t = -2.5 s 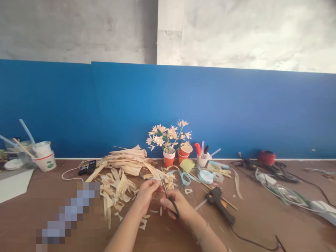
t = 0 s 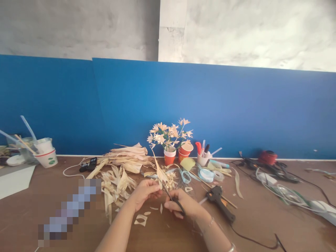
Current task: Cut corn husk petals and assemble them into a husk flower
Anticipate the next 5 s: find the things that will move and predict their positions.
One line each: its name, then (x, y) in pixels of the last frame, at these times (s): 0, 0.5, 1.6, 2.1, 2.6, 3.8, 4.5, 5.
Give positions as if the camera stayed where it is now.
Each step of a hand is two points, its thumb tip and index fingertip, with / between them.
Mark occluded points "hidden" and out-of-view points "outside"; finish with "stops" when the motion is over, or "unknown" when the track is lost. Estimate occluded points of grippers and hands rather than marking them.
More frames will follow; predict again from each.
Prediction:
black-handled scissors: (171, 199) (170, 198) (171, 201) (172, 208) (172, 210) (170, 201) stops
piece of dried corn husk: (160, 174) (157, 171) (160, 172) (155, 179) (155, 179) (153, 175) stops
left hand: (162, 186)/(159, 190) (163, 184)/(159, 188) (163, 185)/(160, 187) (158, 176)/(156, 176) (158, 178)/(156, 180) (157, 174)/(155, 176) stops
right hand: (164, 206)/(168, 208) (164, 206)/(167, 208) (162, 206)/(165, 210) (164, 213)/(164, 215) (165, 217)/(165, 218) (163, 208)/(166, 211) stops

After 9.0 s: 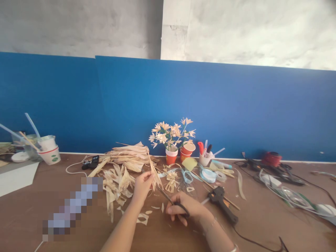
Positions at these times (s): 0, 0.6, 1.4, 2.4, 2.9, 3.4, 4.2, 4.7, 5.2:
black-handled scissors: (173, 203) (173, 203) (172, 204) (174, 204) (174, 200) (169, 196) (169, 198) (168, 195) (168, 195)
left hand: (157, 175)/(156, 175) (157, 176)/(156, 178) (157, 177)/(156, 179) (161, 178)/(158, 183) (157, 174)/(153, 175) (161, 175)/(157, 183) (160, 176)/(157, 180) (154, 173)/(152, 177) (161, 177)/(158, 181)
right hand: (167, 213)/(169, 216) (167, 213)/(169, 216) (167, 214)/(169, 218) (170, 214)/(171, 217) (170, 209)/(169, 212) (158, 198)/(164, 202) (156, 195)/(165, 201) (158, 195)/(163, 204) (158, 196)/(161, 204)

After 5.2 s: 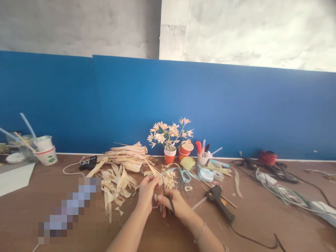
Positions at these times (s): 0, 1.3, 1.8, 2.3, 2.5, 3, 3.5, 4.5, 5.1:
black-handled scissors: (166, 195) (168, 195) (169, 196) (170, 197) (170, 197) (169, 200) stops
right hand: (156, 196)/(159, 204) (159, 196)/(165, 202) (161, 199)/(166, 205) (162, 202)/(167, 207) (162, 203)/(168, 208) (161, 208)/(166, 211) stops

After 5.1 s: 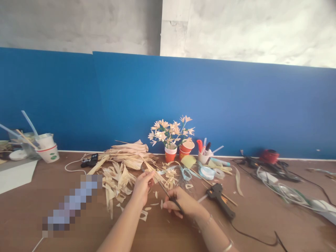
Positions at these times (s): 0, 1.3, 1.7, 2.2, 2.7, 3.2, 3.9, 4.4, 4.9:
black-handled scissors: (170, 198) (168, 198) (168, 198) (171, 197) (172, 197) (173, 198) (172, 198) (175, 186) (175, 186)
left hand: (157, 171)/(152, 177) (156, 172)/(153, 176) (156, 172)/(152, 176) (154, 169)/(152, 174) (158, 174)/(156, 178) (157, 176)/(154, 178) (157, 176)/(154, 179) (163, 176)/(161, 180) (167, 179)/(165, 182)
right hand: (162, 206)/(166, 209) (159, 204)/(164, 207) (159, 204)/(164, 208) (164, 205)/(167, 209) (166, 204)/(168, 210) (166, 206)/(169, 210) (166, 207)/(170, 210) (164, 184)/(168, 187) (165, 183)/(170, 189)

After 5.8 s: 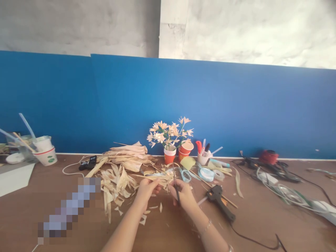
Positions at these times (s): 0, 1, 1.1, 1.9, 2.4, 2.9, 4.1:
black-handled scissors: (176, 186) (172, 195) (172, 195) (172, 195) (172, 195) (172, 190) (184, 180)
piece of dried corn husk: (159, 179) (156, 177) (156, 177) (157, 177) (157, 177) (153, 173) (153, 171)
left hand: (162, 178)/(159, 182) (163, 178)/(161, 183) (164, 178)/(162, 183) (164, 179)/(164, 183) (163, 178)/(163, 182) (154, 172)/(152, 178) (153, 173)/(151, 176)
right hand: (166, 187)/(170, 190) (167, 202)/(164, 202) (167, 203)/(164, 203) (166, 202)/(165, 204) (164, 199)/(165, 203) (165, 194)/(167, 195) (175, 181)/(178, 186)

